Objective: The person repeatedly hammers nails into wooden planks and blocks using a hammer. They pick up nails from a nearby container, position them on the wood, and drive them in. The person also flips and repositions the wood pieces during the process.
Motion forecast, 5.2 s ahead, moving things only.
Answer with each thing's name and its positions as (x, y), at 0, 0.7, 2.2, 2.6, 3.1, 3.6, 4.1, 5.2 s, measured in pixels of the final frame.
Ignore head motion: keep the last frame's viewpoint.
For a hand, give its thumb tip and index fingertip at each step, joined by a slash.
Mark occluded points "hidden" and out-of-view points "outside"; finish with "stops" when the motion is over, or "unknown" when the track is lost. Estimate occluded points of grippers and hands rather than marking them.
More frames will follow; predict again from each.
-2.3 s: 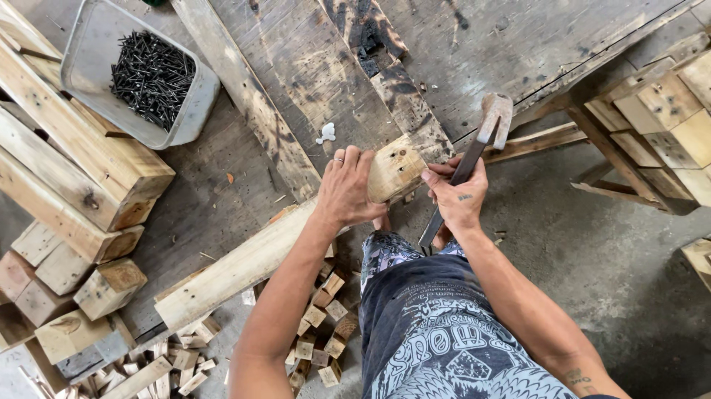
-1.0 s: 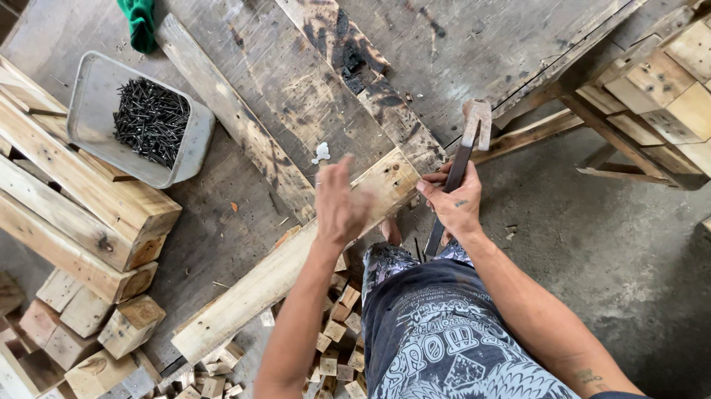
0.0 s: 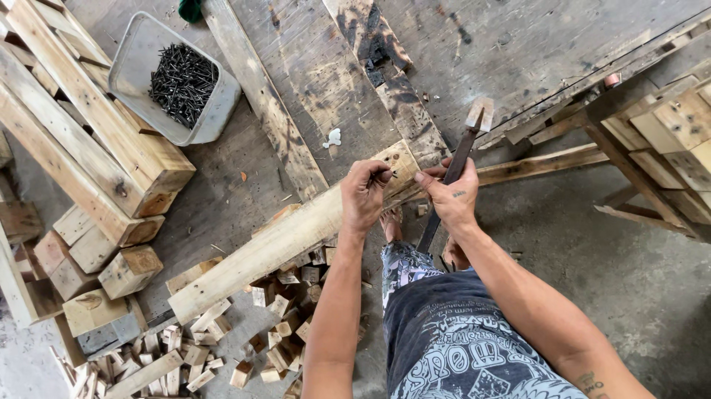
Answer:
claw hammer: (458, 163) (515, 186) (542, 222) (529, 229) (521, 225) (461, 208) (460, 213) (498, 196)
left hand: (389, 172)/(386, 167) (399, 176)/(403, 167) (384, 211)/(361, 159) (385, 211)/(363, 159) (381, 211)/(361, 158) (379, 214)/(364, 160) (381, 212)/(361, 162) (399, 205)/(362, 160)
right hand: (420, 174)/(444, 163) (476, 207)/(481, 195) (524, 231)/(530, 228) (511, 238)/(518, 234) (503, 232)/(510, 226) (454, 222)/(457, 222) (449, 226)/(453, 222) (488, 218)/(492, 202)

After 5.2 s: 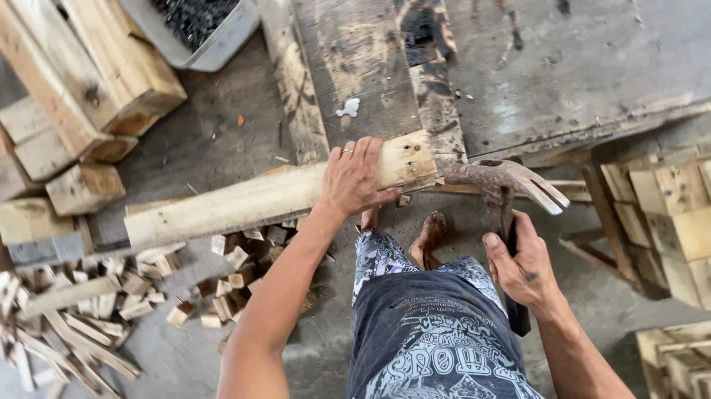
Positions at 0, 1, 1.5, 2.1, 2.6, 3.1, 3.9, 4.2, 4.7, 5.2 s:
claw hammer: (503, 216) (503, 204) (449, 202) (558, 173) (472, 182) (491, 185) (385, 136) (394, 129) (375, 141) (365, 152)
long pale wooden plank: (282, 194) (267, 196) (262, 195) (270, 190) (273, 183) (290, 188) (295, 190) (302, 184) (316, 187) (309, 192)
short wooden block: (150, 206) (150, 206) (150, 206) (150, 206) (150, 206) (150, 206) (189, 201) (179, 205) (159, 209) (159, 209)
short wooden block: (278, 170) (278, 170) (278, 170) (278, 170) (278, 170) (278, 170) (278, 170) (278, 170) (295, 165) (284, 168)
left hand: (398, 196)/(375, 140) (405, 192)/(381, 139) (406, 191)/(382, 139) (393, 178)/(385, 137) (388, 178)/(373, 130) (407, 177)/(384, 139) (185, 194)/(189, 187) (185, 203)/(184, 198) (289, 154)/(283, 160) (297, 154)/(273, 148)
right hand: (487, 235)/(494, 220) (491, 223)/(498, 211) (468, 207)/(477, 188) (501, 218)/(509, 213) (463, 203)/(466, 175) (482, 210)/(497, 199) (384, 165)/(388, 149) (394, 162)/(405, 144) (371, 177)/(377, 151) (359, 185)/(367, 159)

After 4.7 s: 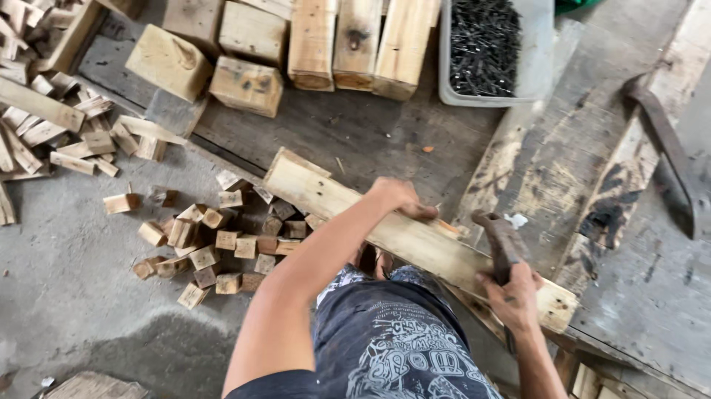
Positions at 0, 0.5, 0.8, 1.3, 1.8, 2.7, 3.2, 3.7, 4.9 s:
claw hammer: (505, 257) (492, 258) (495, 256) (492, 256) (496, 253) (515, 262) (499, 262) (486, 258) (468, 261)
long pale wooden plank: (420, 242) (417, 244) (419, 245) (417, 245) (435, 246) (434, 242) (434, 238) (439, 227) (434, 244)
short wooden block: (302, 163) (302, 163) (302, 163) (302, 163) (300, 164) (296, 166) (296, 172) (373, 226) (307, 168)
short wooden block: (442, 227) (440, 226) (438, 222) (386, 185) (398, 184) stops
left hand: (436, 210)/(409, 198) (448, 219)/(420, 189) (447, 223)/(435, 187) (446, 186)/(438, 178) (309, 148)/(308, 126) (296, 158)/(304, 145) (298, 203)/(299, 147) (354, 242)/(361, 214) (290, 195)/(296, 145)
right hand: (480, 278)/(499, 263) (468, 276)/(487, 263) (469, 278)/(493, 253) (468, 275)/(488, 264) (473, 268)/(494, 259) (491, 271)/(515, 261) (473, 285)/(504, 249) (469, 283)/(495, 261) (463, 286)/(482, 263)

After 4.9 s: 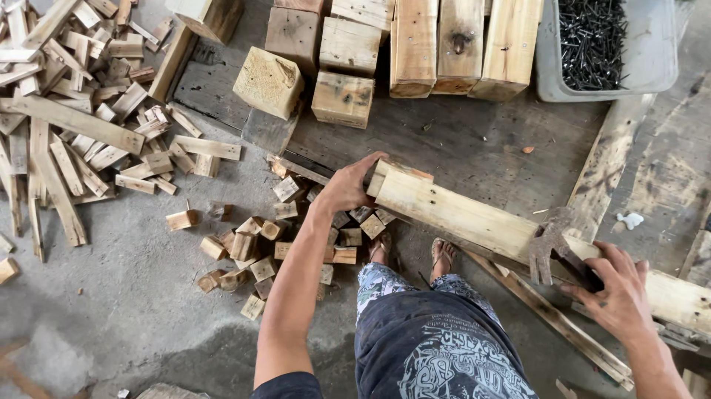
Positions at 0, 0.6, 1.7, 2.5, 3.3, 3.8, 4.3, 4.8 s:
claw hammer: (570, 263) (578, 265) (598, 263) (600, 262) (489, 193) (482, 189) (477, 193) (495, 201)
long pale wooden plank: (539, 246) (527, 244) (535, 233) (540, 235) (519, 239) (519, 237) (527, 238) (552, 251)
short wooden block: (400, 175) (386, 183) (410, 177) (409, 185) (410, 188) (407, 188) (397, 181) hidden
left hand: (378, 203)/(382, 152) (384, 212)/(393, 157) (393, 207)/(413, 150) (402, 212)/(422, 159) (407, 214)/(420, 161) (413, 215)/(419, 162) (369, 185)/(361, 168) (408, 175)/(401, 173)
right hand: (566, 289)/(587, 264) (570, 292)/(595, 269) (591, 283)/(613, 262) (591, 287)/(615, 264) (480, 212)/(503, 199) (450, 228)/(488, 207) (446, 226)/(483, 197) (481, 214)/(500, 188)

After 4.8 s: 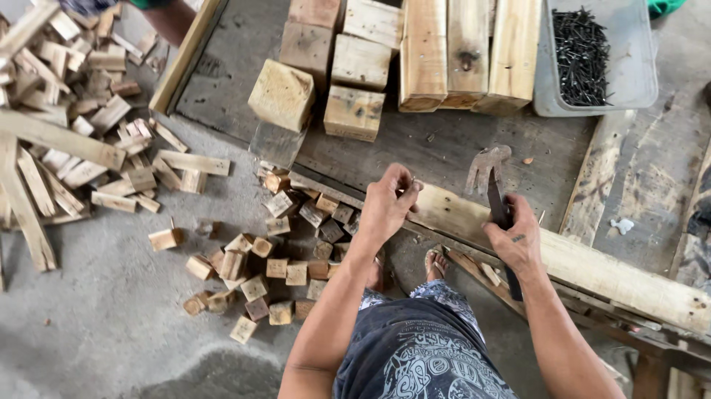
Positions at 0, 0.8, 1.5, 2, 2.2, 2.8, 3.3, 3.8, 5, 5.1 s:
claw hammer: (499, 211) (496, 217) (496, 217) (524, 237) (526, 223) (515, 226) (508, 227) (509, 231) (520, 218) (579, 230)
long pale wooden plank: (555, 257) (555, 260) (560, 256) (549, 253) (543, 249) (547, 250) (546, 254) (547, 259) (539, 246) (537, 247)
short wooden block: hidden hidden hidden (399, 195) (407, 195) (418, 208) (416, 210) (417, 213) hidden hidden
dark metal nail: (409, 186) (425, 188) stops
left hand: (420, 187)/(411, 185) (417, 190)/(418, 188) (423, 196)/(425, 190) (417, 236)/(403, 165) (420, 232)/(419, 168) (424, 233)/(425, 180) (425, 234)/(424, 181) (427, 238)/(426, 180) (411, 202)/(400, 186) (412, 202)/(402, 188)
right hand: (486, 224)/(502, 198) (481, 219)/(493, 211) (476, 236)/(491, 232) (500, 249)/(511, 248) (494, 247)/(518, 222) (485, 254)/(507, 237) (478, 253)/(504, 226) (478, 255)/(509, 226) (503, 242)/(522, 237) (541, 259)/(557, 249)

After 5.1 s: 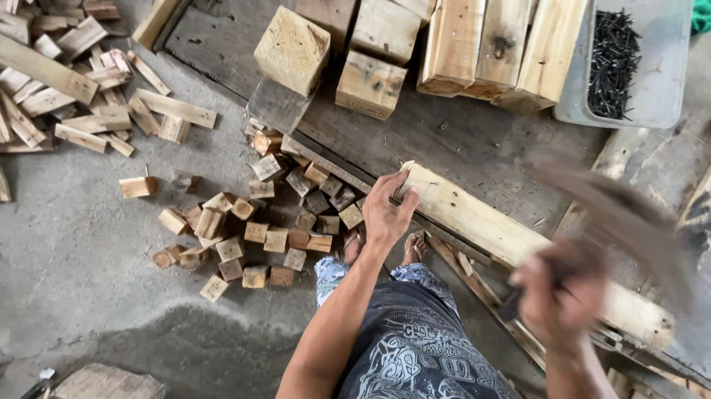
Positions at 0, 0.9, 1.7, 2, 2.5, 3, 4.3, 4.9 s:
claw hammer: (583, 244) (621, 238) (538, 259) (477, 209) (495, 223) (544, 251) (608, 244) (537, 320)
long pale wooden plank: (533, 253) (533, 251) (542, 250) (536, 250) (555, 231) (558, 239) (549, 245) (449, 297)
left hand: (413, 188)/(405, 171) (415, 186)/(407, 173) (426, 155)/(431, 148) (426, 156)/(431, 154) (426, 154)/(432, 148) (424, 208)/(428, 154) (390, 214)/(414, 170) (375, 241)/(392, 186)
right hand: (540, 267)/(555, 259) (540, 262)/(553, 255) (513, 269)/(516, 270) (499, 247)/(507, 240) (497, 232)/(506, 215) (532, 278)/(527, 264) (601, 259)/(628, 262) (526, 323)/(537, 318)

